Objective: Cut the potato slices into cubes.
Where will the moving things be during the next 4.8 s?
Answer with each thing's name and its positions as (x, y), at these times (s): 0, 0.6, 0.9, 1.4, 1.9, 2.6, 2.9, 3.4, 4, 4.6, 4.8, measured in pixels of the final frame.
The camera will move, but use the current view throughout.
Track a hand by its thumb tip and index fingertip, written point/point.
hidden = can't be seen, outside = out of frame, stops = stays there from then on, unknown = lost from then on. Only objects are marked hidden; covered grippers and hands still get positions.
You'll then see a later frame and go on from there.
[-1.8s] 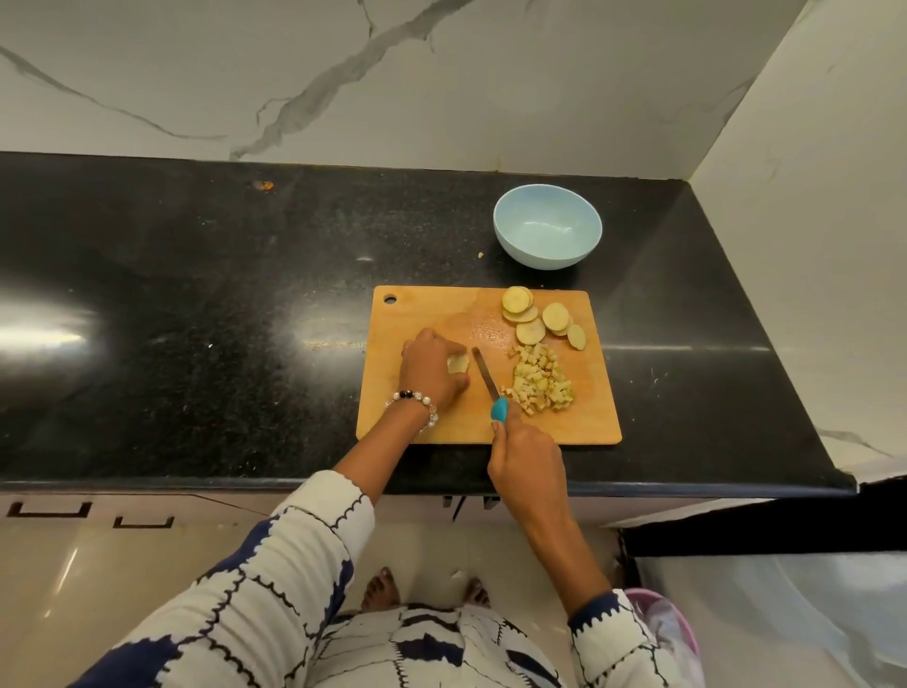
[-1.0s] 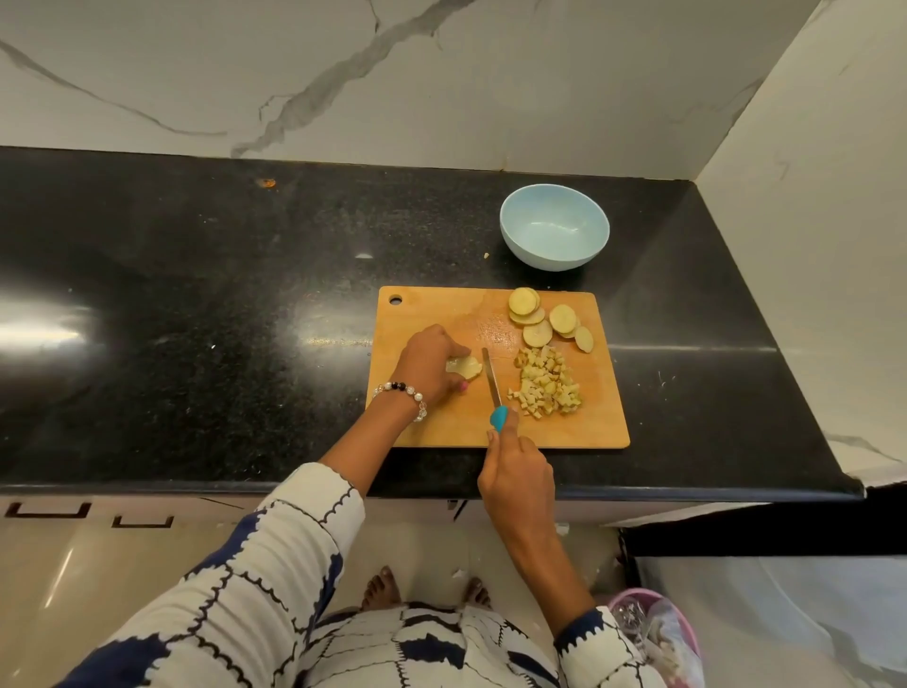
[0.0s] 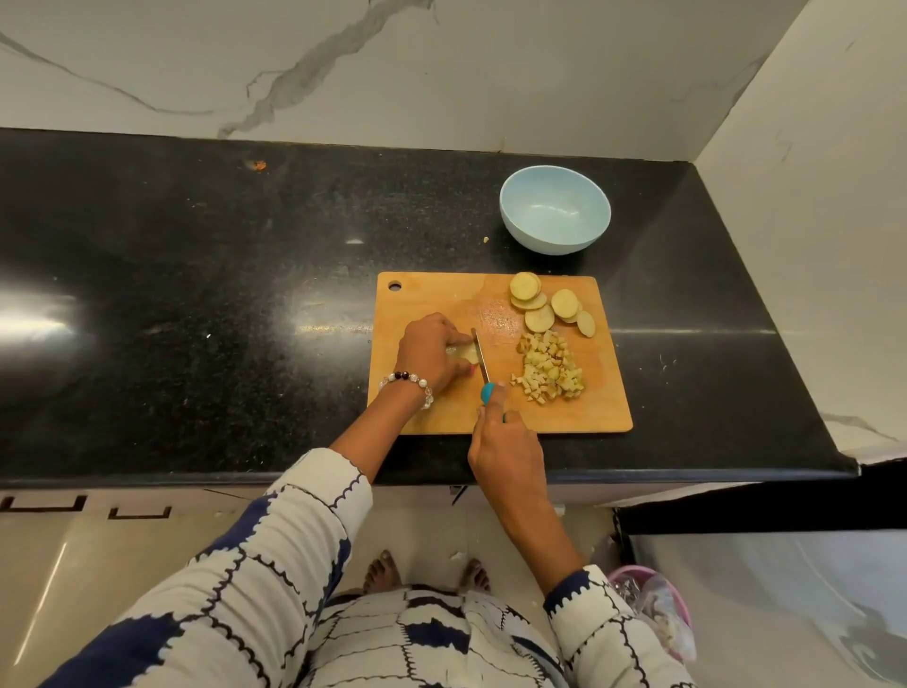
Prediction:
small knife with blue handle: (488, 386) (511, 409) (490, 397) (482, 380) (490, 418) (512, 402) (480, 393) (476, 398) (504, 402) (493, 394) (479, 395)
left hand: (476, 368)/(469, 334) (475, 370)/(466, 335) (477, 371)/(464, 334) (476, 364)/(463, 333) (476, 369)/(461, 335) (467, 367)/(455, 332) (469, 366)/(457, 334) (469, 365)/(455, 338) (469, 367)/(453, 337) stops
right hand: (478, 434)/(502, 397) (496, 457)/(522, 419) (484, 417)/(509, 381) (478, 399)/(503, 363) (479, 480)/(503, 436) (504, 422)/(532, 392) (473, 414)/(499, 380) (472, 441)/(496, 390) (496, 427)/(527, 388) (487, 418)/(515, 384) (475, 415)/(500, 380)

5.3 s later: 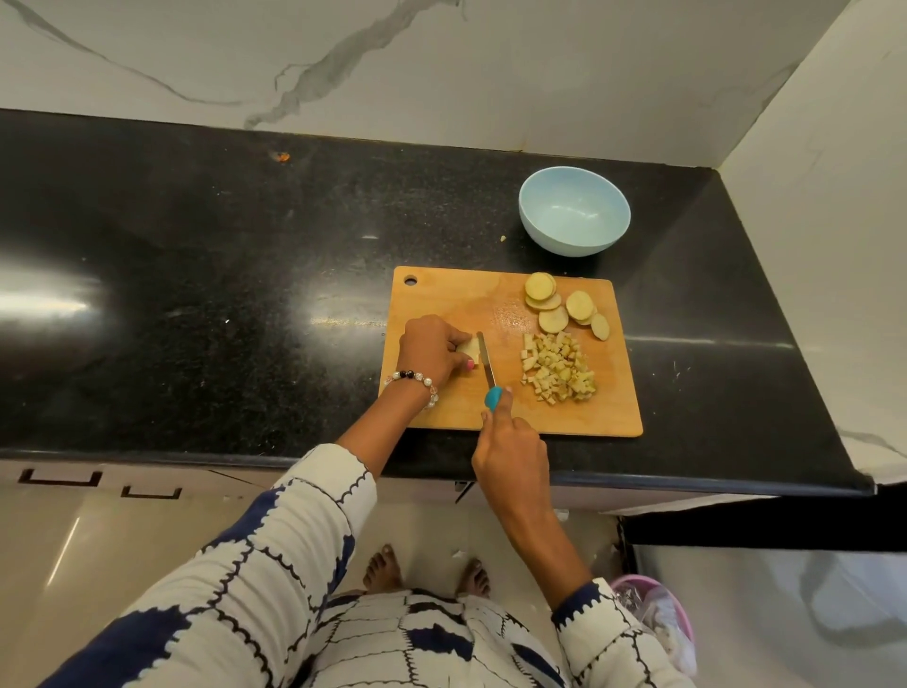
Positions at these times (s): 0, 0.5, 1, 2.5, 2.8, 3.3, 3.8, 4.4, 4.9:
small knife with blue handle: (493, 389) (477, 385) (489, 399) (480, 422) (507, 408) (476, 394) (476, 412) (481, 406) (515, 394)
left hand: (476, 362)/(463, 335) (474, 356)/(464, 332) (472, 360)/(463, 336) (469, 358)/(457, 339) (468, 358)/(457, 338) (462, 358)/(456, 341) (467, 354)/(455, 344) (445, 347)/(443, 337) (444, 341)/(445, 335)
right hand: (487, 410)/(514, 376) (470, 423)/(497, 377) (481, 442)/(507, 395) (465, 483)/(493, 440) (499, 431)/(530, 391) (469, 416)/(495, 380) (467, 474)/(495, 425) (474, 433)/(499, 400) (507, 423)/(537, 385)

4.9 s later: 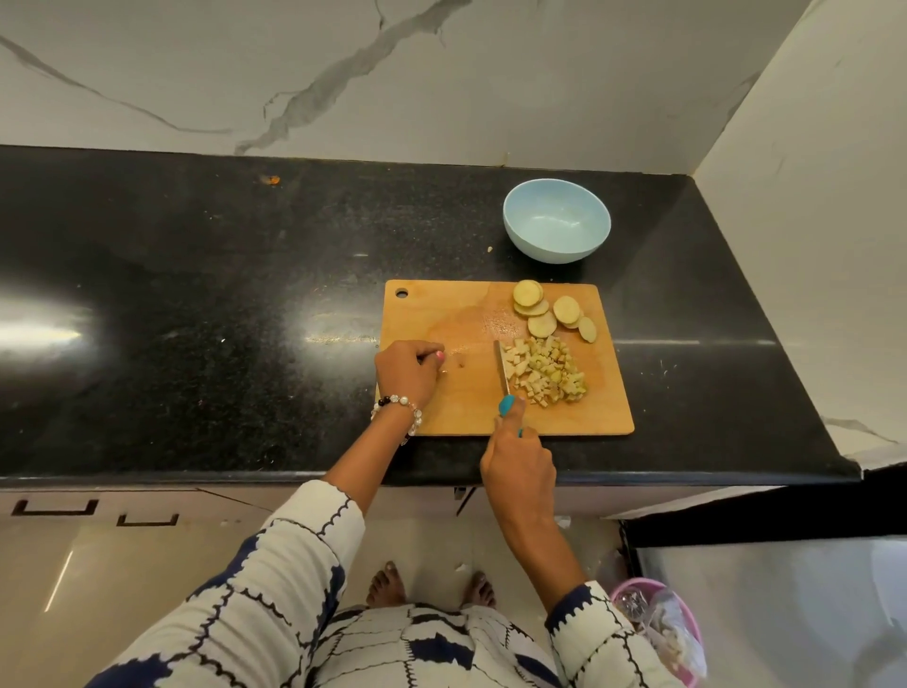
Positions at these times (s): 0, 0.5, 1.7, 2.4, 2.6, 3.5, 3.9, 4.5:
small knife with blue handle: (507, 397) (546, 388) (613, 361) (544, 381) (538, 386) (491, 374) (494, 396) (486, 367)
round potato slice: (527, 292) (527, 292) (530, 291) (472, 306) (468, 333) (472, 344) stops
left hand: (437, 349)/(437, 344) (457, 346)/(458, 343) (546, 299)/(518, 272) (469, 299)/(463, 297) (464, 329)/(457, 311) (477, 351)/(473, 317) (477, 350)/(471, 318) (473, 348)/(464, 321)
right hand: (501, 426)/(528, 388) (537, 417)/(562, 389) (611, 385)/(634, 368) (544, 402)/(556, 384) (539, 410)/(552, 388) (487, 402)/(508, 360) (490, 438)/(510, 381) (491, 402)/(504, 352)

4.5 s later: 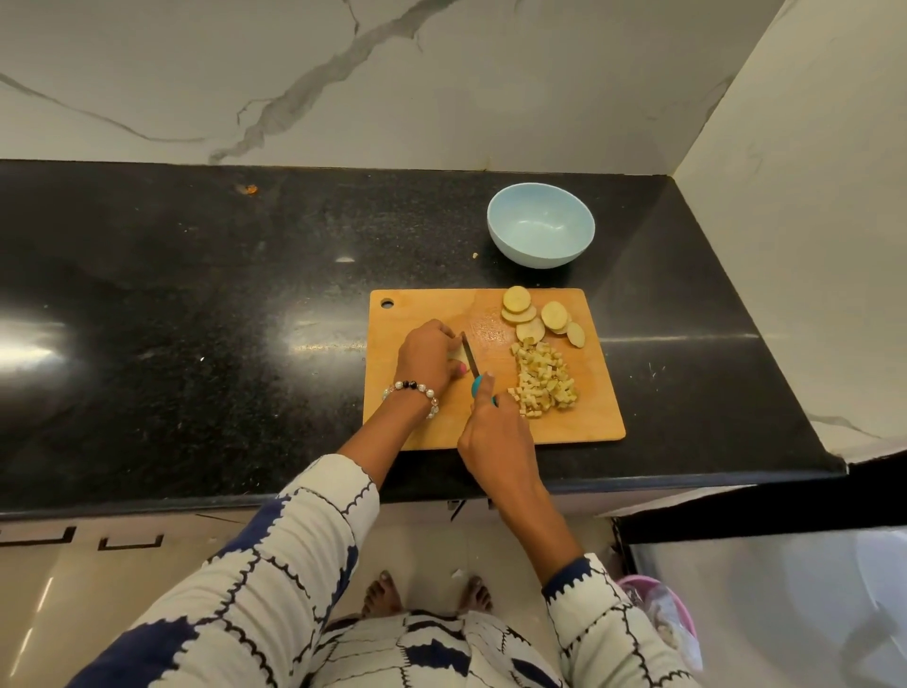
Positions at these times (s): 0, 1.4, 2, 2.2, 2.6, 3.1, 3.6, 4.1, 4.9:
small knife with blue handle: (476, 379) (484, 419) (467, 374) (475, 400) (483, 384) (470, 389) (518, 379) (515, 390) (500, 402)
left hand: (462, 358)/(452, 330) (459, 361)/(450, 337) (459, 367)/(446, 333) (458, 366)/(443, 336) (451, 363)/(442, 336) (452, 362)/(443, 339) (472, 339)/(439, 325) (459, 366)/(464, 337) (462, 367)/(447, 333)
right hand: (482, 414)/(494, 363) (482, 463)/(496, 398) (471, 412)/(482, 356) (473, 446)/(489, 380) (488, 413)/(497, 362) (471, 432)/(484, 370) (523, 400)/(533, 364) (516, 407)/(527, 376) (498, 423)/(515, 391)

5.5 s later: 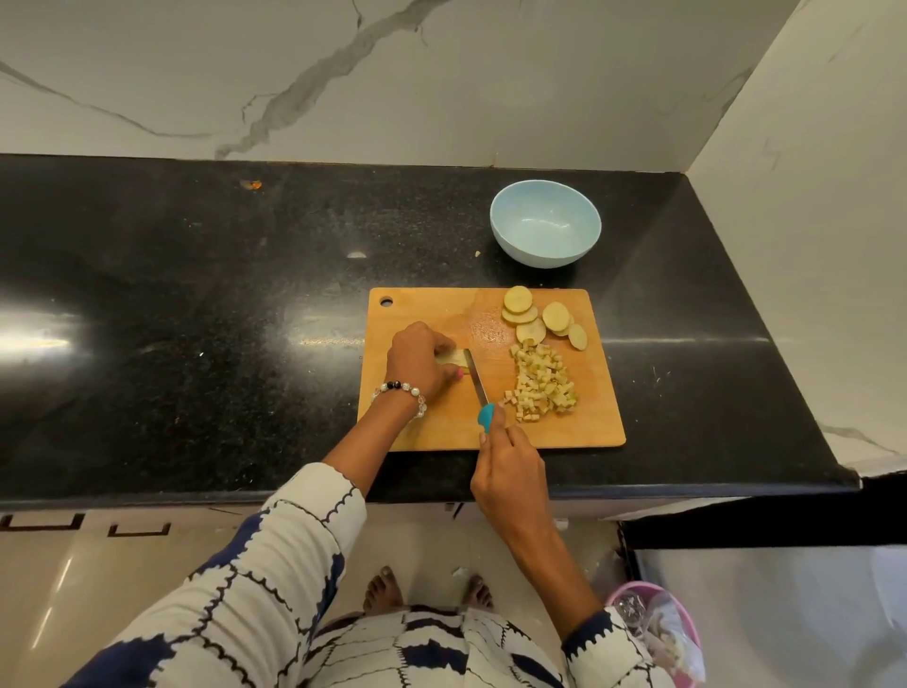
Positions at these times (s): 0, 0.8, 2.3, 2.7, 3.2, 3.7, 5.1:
small knife with blue handle: (485, 406) (483, 416) (476, 404) (470, 399) (485, 409) (469, 405) (458, 405)
left hand: (463, 367)/(446, 339) (464, 365)/(453, 351) (454, 363)/(450, 348) (456, 357)/(451, 351) (456, 359)/(449, 351) (452, 353)/(445, 349) (441, 381)/(437, 375)
right hand: (482, 431)/(499, 393) (479, 502)/(496, 435) (472, 450)/(492, 404) (470, 441)/(494, 386) (480, 451)/(503, 404) (469, 443)/(488, 390) (457, 445)/(478, 392)

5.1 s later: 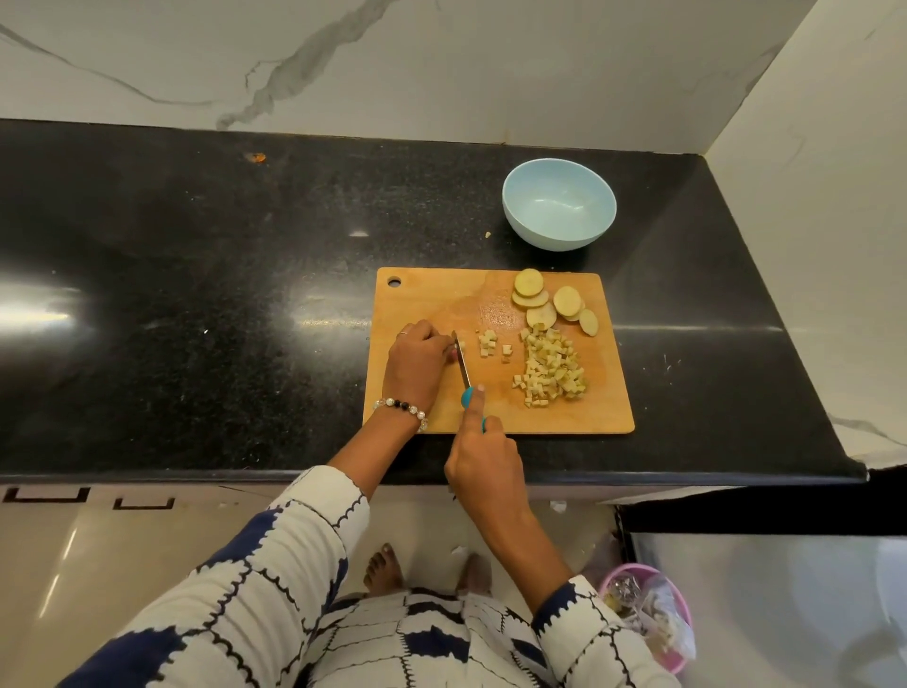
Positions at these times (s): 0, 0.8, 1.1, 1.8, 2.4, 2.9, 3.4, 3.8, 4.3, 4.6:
small knife with blue handle: (468, 389) (471, 387) (465, 390) (480, 397) (517, 395) (511, 413) (521, 383) (464, 415) (555, 364) (588, 354)
left hand: (449, 364)/(445, 357) (443, 346)/(437, 333) (448, 346)/(443, 338) (432, 343)/(437, 332) (442, 336)/(442, 328) (441, 326)/(443, 319) (432, 323)/(438, 313) (416, 323)/(422, 315) (485, 290)/(482, 284) (534, 280)/(529, 250)
right hand: (466, 429)/(487, 376) (469, 416)/(490, 371) (465, 422)/(486, 375) (475, 433)/(498, 389) (513, 431)/(541, 387) (510, 444)/(533, 403) (516, 410)/(545, 376) (470, 441)/(483, 395) (558, 385)/(564, 362) (593, 374)/(603, 348)

